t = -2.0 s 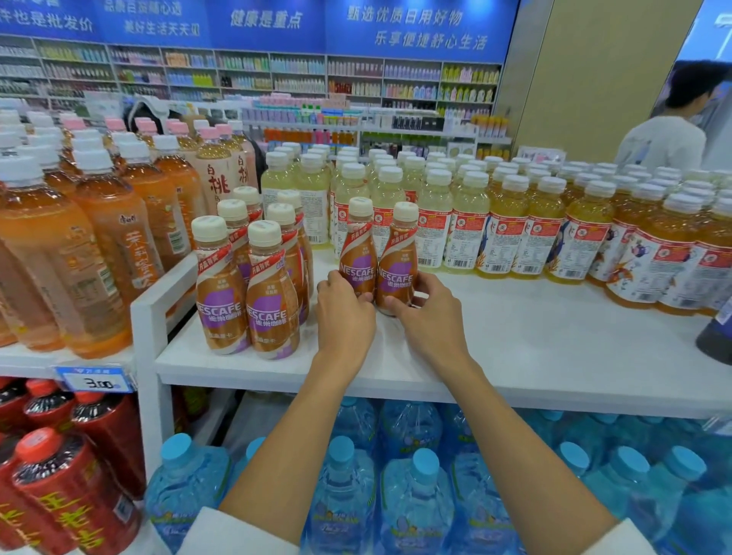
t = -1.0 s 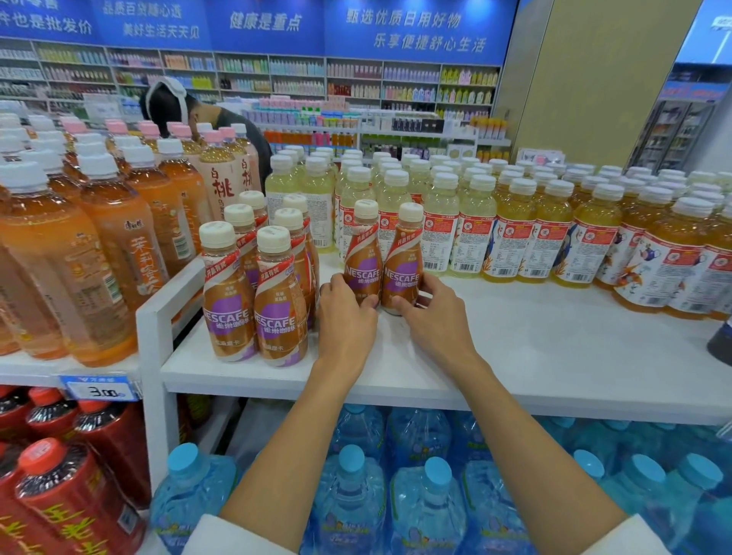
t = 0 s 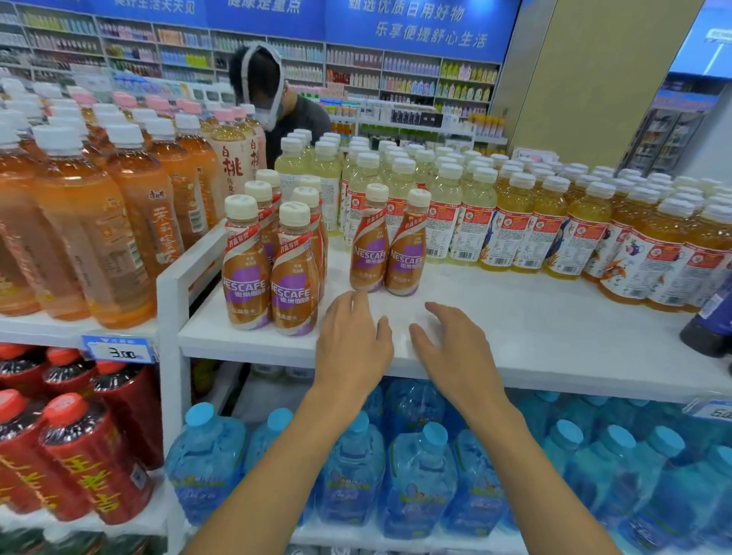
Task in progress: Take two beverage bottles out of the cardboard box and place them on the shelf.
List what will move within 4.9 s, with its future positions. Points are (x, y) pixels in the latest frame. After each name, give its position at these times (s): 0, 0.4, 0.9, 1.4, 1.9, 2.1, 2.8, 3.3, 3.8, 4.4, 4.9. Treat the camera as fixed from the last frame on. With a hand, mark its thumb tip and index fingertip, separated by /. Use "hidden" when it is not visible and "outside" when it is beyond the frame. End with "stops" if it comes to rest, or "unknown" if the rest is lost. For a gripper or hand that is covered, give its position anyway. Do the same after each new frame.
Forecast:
left hand: (382, 319)/(364, 295) (388, 452)/(360, 406) outside unknown
right hand: (415, 326)/(428, 301) (452, 462)/(455, 416) outside outside outside outside outside outside outside outside unknown

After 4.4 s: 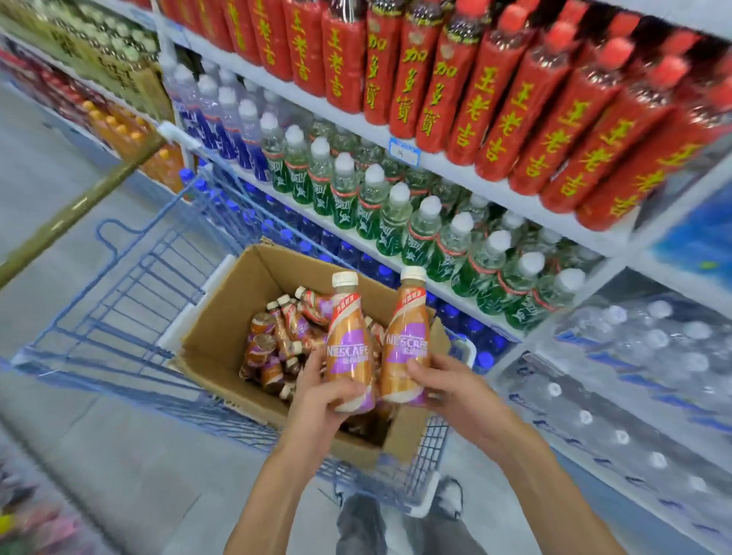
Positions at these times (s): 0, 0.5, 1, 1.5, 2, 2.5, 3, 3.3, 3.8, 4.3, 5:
brown Nescafe coffee bottle: (349, 343) outside outside outside outside outside outside outside outside outside outside
brown Nescafe coffee bottle: (407, 338) outside outside outside outside outside outside outside outside outside outside
left hand: (372, 395)/(363, 352) outside outside outside outside outside outside outside outside outside outside
right hand: (414, 374)/(402, 360) outside outside outside outside outside outside outside outside outside outside

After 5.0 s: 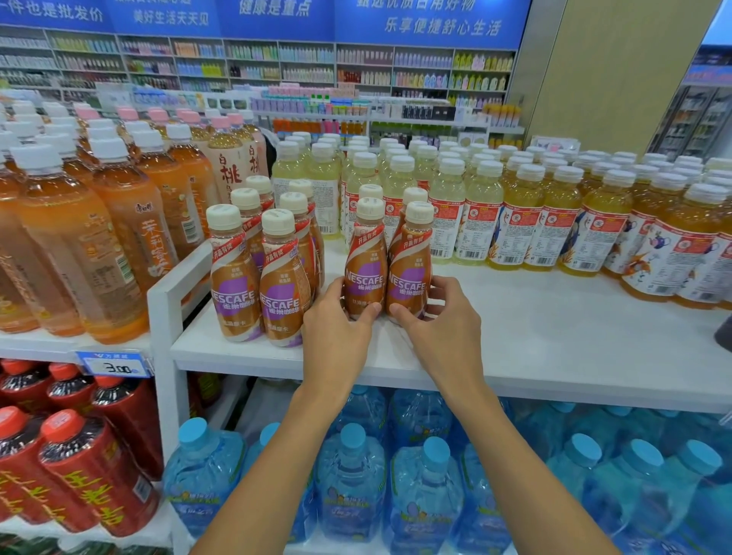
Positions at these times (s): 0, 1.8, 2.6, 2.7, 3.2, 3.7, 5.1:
right hand: (389, 303)/(422, 277) outside outside outside outside outside outside

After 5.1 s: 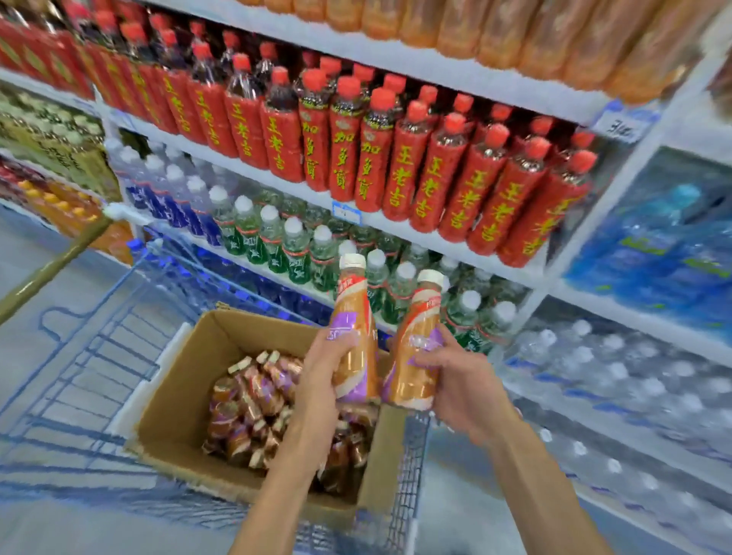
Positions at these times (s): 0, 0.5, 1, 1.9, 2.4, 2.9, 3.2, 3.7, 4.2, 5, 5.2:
brown Nescafe coffee bottle: (352, 332) (718, 395) outside outside outside outside outside outside stops
brown Nescafe coffee bottle: (416, 343) outside outside outside outside outside outside outside outside stops
left hand: (358, 342)/(359, 339) outside/(699, 379) outside outside outside outside outside outside outside outside outside
right hand: (410, 370)/(400, 331) outside outside outside outside outside outside outside outside outside outside

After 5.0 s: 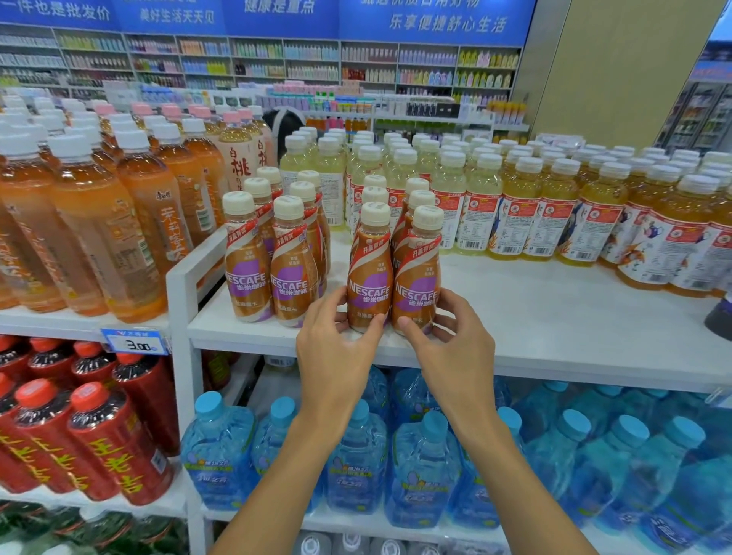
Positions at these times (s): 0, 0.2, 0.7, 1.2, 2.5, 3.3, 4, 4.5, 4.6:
left hand: (385, 312)/(346, 280) (384, 311)/(347, 281) (384, 311)/(348, 282) (381, 313)/(349, 286) outside unknown
right hand: (400, 315)/(433, 285) (399, 314)/(432, 285) (398, 314)/(431, 286) (397, 320)/(431, 289) outside outside outside outside outside

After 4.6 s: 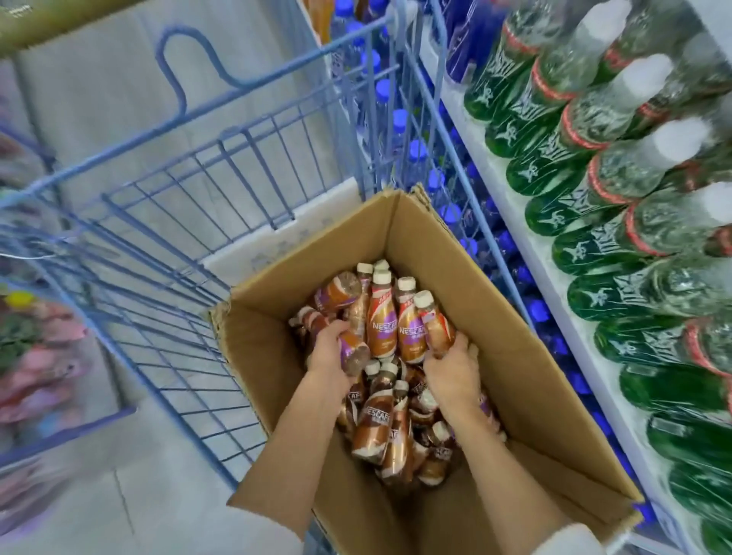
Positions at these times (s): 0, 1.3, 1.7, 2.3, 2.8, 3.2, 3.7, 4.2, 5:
brown Nescafe coffee bottle: (337, 340) (489, 528) outside hidden hidden hidden hidden hidden hidden
brown Nescafe coffee bottle: (437, 327) outside hidden hidden hidden hidden hidden hidden hidden
left hand: (356, 316)/(359, 327) outside unknown
right hand: (424, 353)/(456, 339) outside unknown

